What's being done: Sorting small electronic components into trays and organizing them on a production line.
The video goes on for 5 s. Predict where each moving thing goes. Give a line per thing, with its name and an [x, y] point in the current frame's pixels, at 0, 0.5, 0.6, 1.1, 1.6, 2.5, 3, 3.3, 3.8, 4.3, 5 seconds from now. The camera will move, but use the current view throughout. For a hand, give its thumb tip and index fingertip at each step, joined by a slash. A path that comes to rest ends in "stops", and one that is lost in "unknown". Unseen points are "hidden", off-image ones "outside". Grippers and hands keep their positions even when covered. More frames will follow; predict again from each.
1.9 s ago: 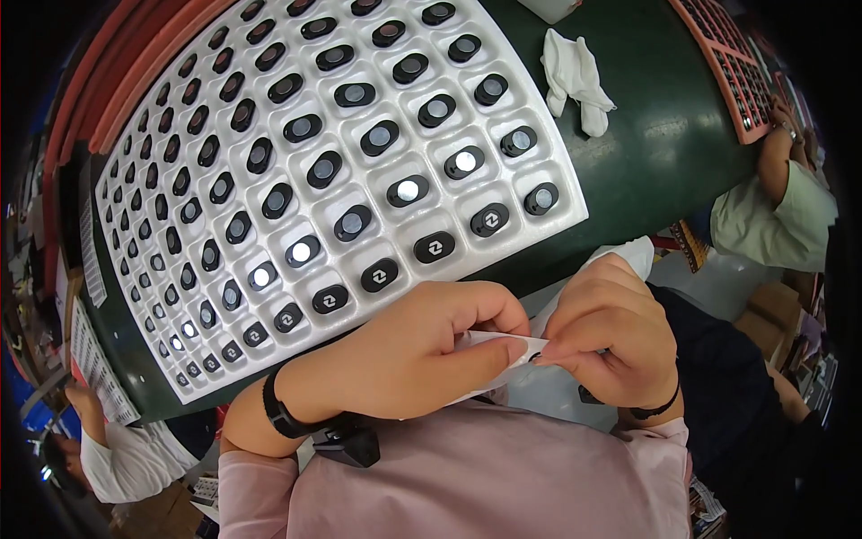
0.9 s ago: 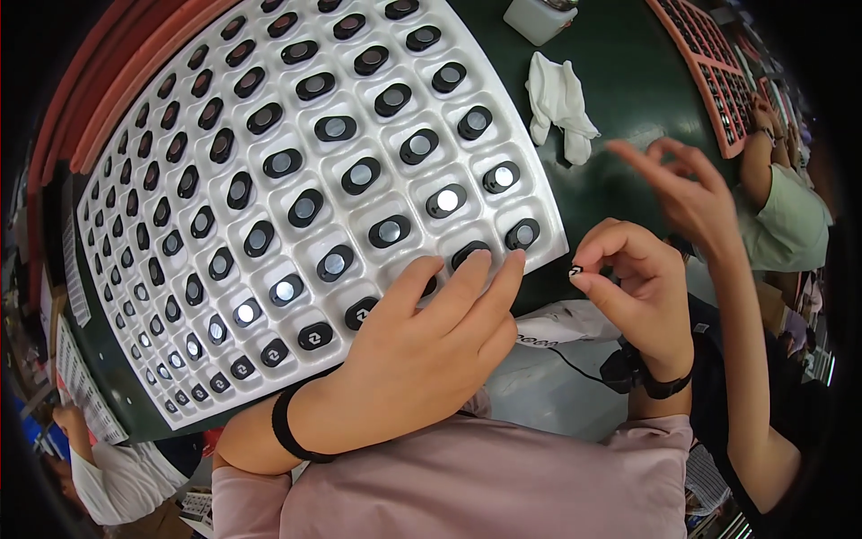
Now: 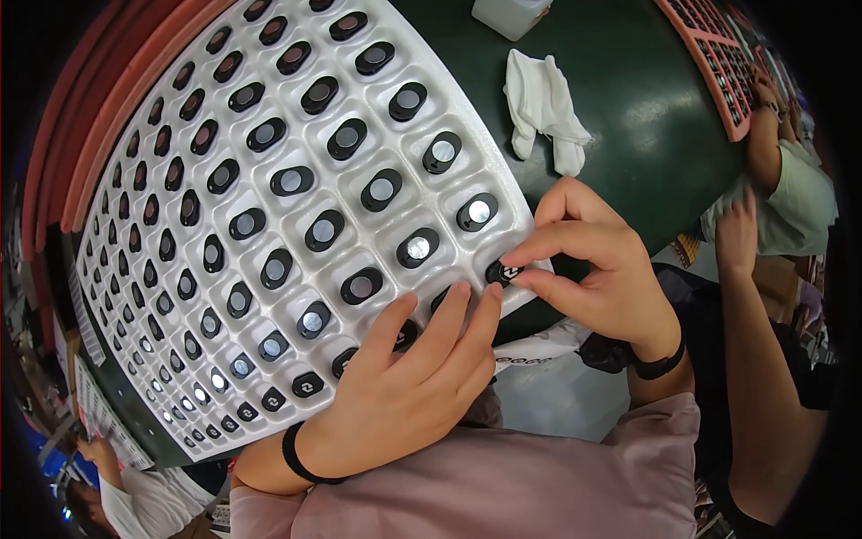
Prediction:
white sticker backing sheet: [536, 348] [536, 348] [536, 348] [536, 348] [536, 348] [536, 348] [447, 418] [371, 445] [290, 481] [269, 472] [230, 463]
round black logo sticker: hidden hidden hidden hidden hidden hidden [439, 436] [355, 445] [263, 480] [245, 470] [182, 412]
left hand: [465, 360]/[456, 356] [469, 357]/[454, 362] [471, 357]/[456, 362] [480, 355]/[470, 349] [483, 353]/[473, 348] [479, 386]/[471, 375] [380, 437]/[383, 427] [313, 443]/[306, 438] [270, 480]/[248, 478] [256, 475]/[235, 468] [220, 444]/[208, 446]
right hand: [525, 285]/[511, 261] [525, 289]/[511, 267] [525, 288]/[512, 265] [523, 288]/[509, 263] [547, 294]/[525, 263] [572, 303]/[540, 276] [467, 427]/[452, 419] [382, 441]/[359, 441] [272, 478]/[255, 478] [259, 474]/[244, 480] [191, 414]/[174, 414]

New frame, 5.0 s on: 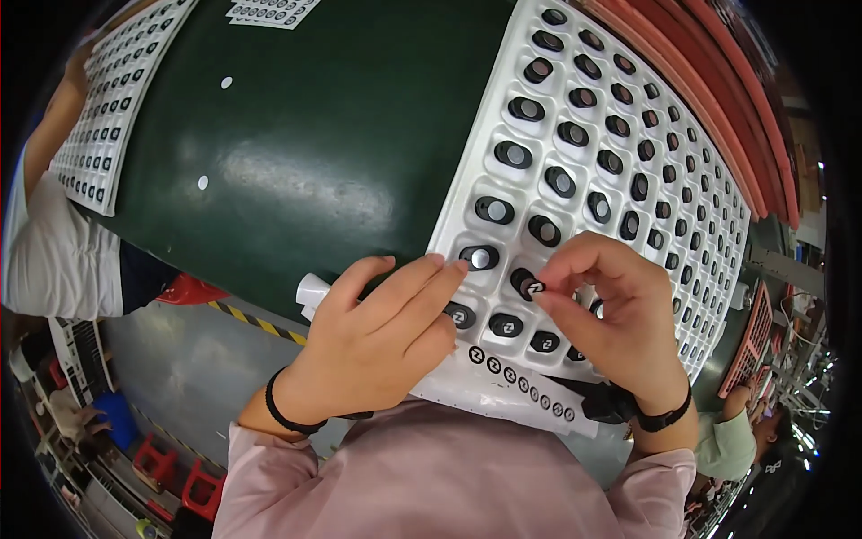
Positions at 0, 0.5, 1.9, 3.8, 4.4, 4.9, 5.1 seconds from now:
white sticker backing sheet: [478, 384] [478, 384] [478, 384] [478, 384] [478, 384] [504, 413] [511, 424]
round black logo sticker: [535, 288] [488, 266] [469, 254] [465, 250] [477, 254] stops
round black logo sticker: [477, 356] [477, 356] [477, 356] [477, 356] [477, 356] [521, 418] [522, 427]
left hand: [439, 341]/[423, 332] [449, 341]/[419, 337] [435, 338]/[412, 343] [435, 335]/[408, 335] [431, 365]/[414, 357] [497, 432]/[514, 409] [501, 435]/[513, 416]
right hand: [549, 305]/[551, 290] [510, 286]/[507, 262] [495, 288]/[491, 263] [501, 322]/[480, 269] [536, 369]/[524, 331] [525, 429]/[541, 415] [531, 437]/[547, 430]

